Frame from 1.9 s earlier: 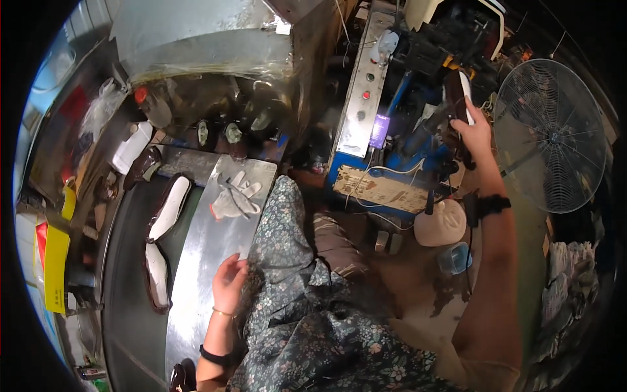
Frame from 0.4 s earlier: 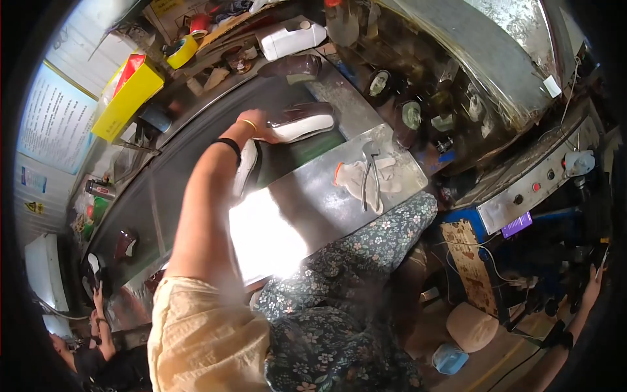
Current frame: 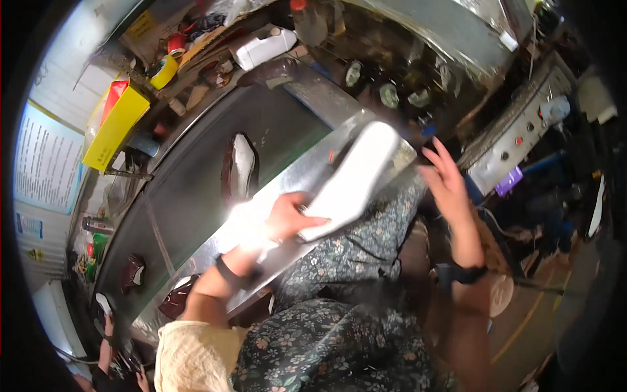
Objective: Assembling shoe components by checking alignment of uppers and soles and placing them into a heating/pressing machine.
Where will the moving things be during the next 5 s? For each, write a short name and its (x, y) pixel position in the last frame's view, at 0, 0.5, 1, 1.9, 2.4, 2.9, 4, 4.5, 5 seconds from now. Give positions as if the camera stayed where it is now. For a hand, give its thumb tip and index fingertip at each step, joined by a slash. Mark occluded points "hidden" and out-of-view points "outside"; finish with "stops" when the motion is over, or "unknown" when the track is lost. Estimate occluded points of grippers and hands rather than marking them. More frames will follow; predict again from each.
brown leather shoe on last: (594, 208) (594, 208) (594, 208) (594, 208) (594, 208) (594, 208) (594, 208) (584, 220) (377, 267)
brown leather shoe on last: (351, 181) (383, 275) (383, 254) (387, 256) (361, 246) (373, 249) (342, 221) (301, 200) (301, 200)
left hand: (323, 223)/(312, 207) (393, 243)/(390, 201) (389, 225)/(384, 194) (396, 220)/(394, 205) (370, 213)/(354, 216) (364, 222)/(354, 224) (334, 248)/(329, 207) (353, 263)/(359, 247) (359, 181)/(387, 183)
right hand: (433, 171)/(439, 147) (395, 232)/(396, 214) (393, 248)/(401, 227) (397, 242)/(406, 230) (378, 234)/(397, 219) (399, 235)/(397, 223) (483, 176)/(482, 166) (571, 229)/(586, 216) (382, 275)/(408, 233)

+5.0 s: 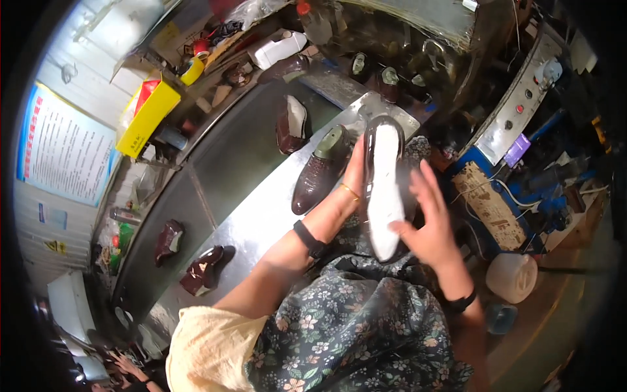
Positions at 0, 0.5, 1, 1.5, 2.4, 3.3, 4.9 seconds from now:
brown leather shoe on last: (383, 186) (383, 220) (408, 224) (438, 179) (388, 84) stops
brown leather shoe on last: (320, 171) (320, 171) (320, 171) (322, 154) (464, 149) (380, 214) (603, 162)
left hand: (366, 135)/(393, 138) (386, 184)/(371, 196) (380, 260)/(385, 236) (330, 164)/(314, 141) (431, 161)/(433, 142) (378, 174)/(369, 188) (363, 204)/(366, 202)
right hand: (394, 216)/(414, 171) (419, 149)/(403, 160) (474, 163)/(444, 171) (475, 191)/(468, 176) (460, 192)/(475, 154) (380, 208)/(404, 187) (594, 187)/(606, 169)

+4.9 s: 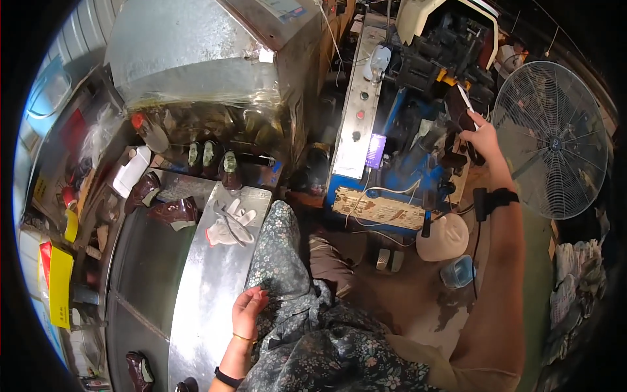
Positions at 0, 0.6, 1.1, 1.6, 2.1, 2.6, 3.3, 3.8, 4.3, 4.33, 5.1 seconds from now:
brown leather shoe on last: (175, 212) (175, 212) (175, 212) (175, 212) (179, 208) (216, 263) (275, 298) (277, 293) (291, 295) (293, 297) (274, 292)
left hand: (257, 294)/(259, 289) (262, 292)/(266, 289) (222, 184)/(244, 172) (213, 200)/(211, 192) (175, 237)/(162, 228) (210, 297)/(221, 284) (262, 239)/(271, 232) (268, 241)/(276, 241) (270, 263)/(259, 249) (271, 266)/(261, 252) (254, 262)/(255, 268)
right hand: (464, 133)/(469, 108) (440, 136)/(448, 116) (287, 247)/(265, 225) (252, 293)/(245, 274) (335, 273)/(333, 269) (251, 232)/(245, 203) (274, 258)/(277, 236) (269, 248)/(269, 240) (293, 252)/(287, 267) (291, 259)/(289, 274) (267, 268)/(272, 254)

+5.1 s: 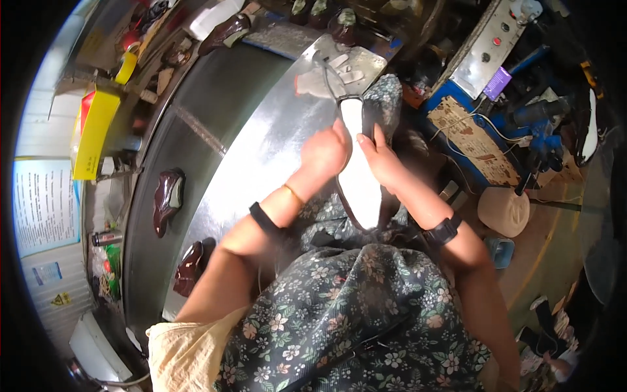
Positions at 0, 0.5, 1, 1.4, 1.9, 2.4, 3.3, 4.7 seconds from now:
brown leather shoe on last: (587, 127) (587, 127) (587, 127) (587, 127) (595, 126) (393, 125) (370, 30) (364, 33)
brown leather shoe on last: (359, 165) (357, 165) (359, 167) (369, 148) (291, 128) (285, 126) (282, 128) (586, 108)
left hand: (346, 124)/(341, 133) (342, 140)/(330, 152) (370, 105)/(354, 124) (350, 184)/(355, 169) (292, 187)/(292, 156) (367, 79)/(386, 82) (265, 110)/(281, 107) (336, 160)/(337, 154)
right hand: (360, 135)/(367, 124) (365, 138)/(378, 124) (378, 98)/(379, 99) (383, 84)/(374, 92) (577, 126)/(594, 126) (430, 174)/(457, 125) (354, 48)/(378, 33) (571, 109)/(581, 99)

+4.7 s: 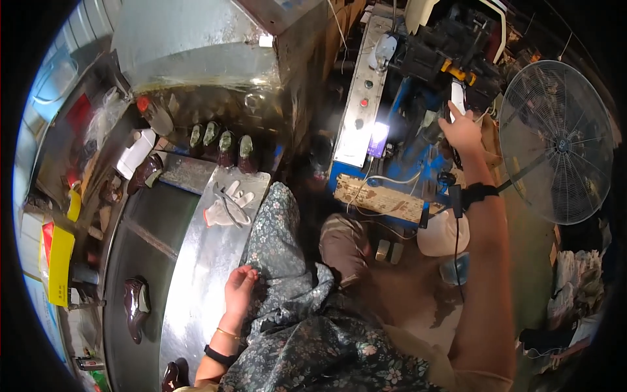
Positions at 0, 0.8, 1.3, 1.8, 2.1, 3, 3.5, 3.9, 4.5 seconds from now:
brown leather shoe on last: (457, 108) (459, 81) (457, 93) (452, 112) (447, 131) stops
brown leather shoe on last: (145, 173) (145, 173) (147, 164) (141, 191) (153, 210) (285, 272) (285, 274) (274, 273) (262, 270)
left hand: (252, 274)/(251, 268) (176, 229)/(169, 220) (131, 187)/(126, 176) (153, 218)/(140, 214) (162, 243)/(182, 221) (263, 218)/(268, 214) (275, 236)/(272, 226) (266, 238)/(262, 231) (244, 237)/(246, 248)
right hand: (443, 121)/(451, 102) (458, 91)/(461, 82) unknown

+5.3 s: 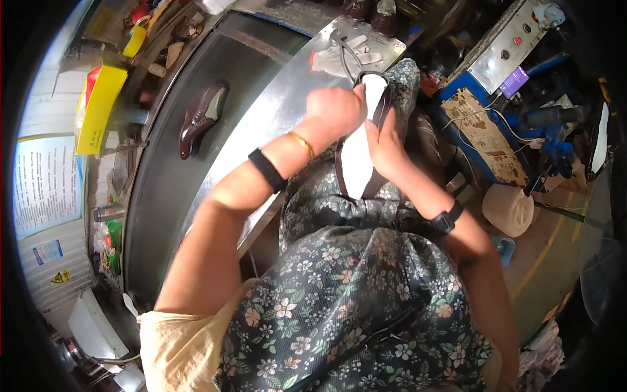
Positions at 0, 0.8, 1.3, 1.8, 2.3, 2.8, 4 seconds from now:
brown leather shoe on last: (598, 140) (598, 140) (598, 140) (608, 139) hidden (475, 200) outside
brown leather shoe on last: (363, 137) (372, 146) (377, 140) (324, 102) (315, 107) (315, 107) (281, 104)
left hand: (361, 92)/(342, 110) (377, 81)/(362, 102) (370, 171)/(368, 143) (330, 164)/(329, 133) (450, 135)/(454, 122) (446, 196)/(447, 155) (271, 95)/(273, 99)
right hand: (368, 124)/(391, 110) (394, 80)/(397, 87) (400, 70)/(389, 74) (587, 134)/(607, 134) (585, 150)/(610, 151) (469, 203)/(457, 177) (328, 100)/(323, 71)

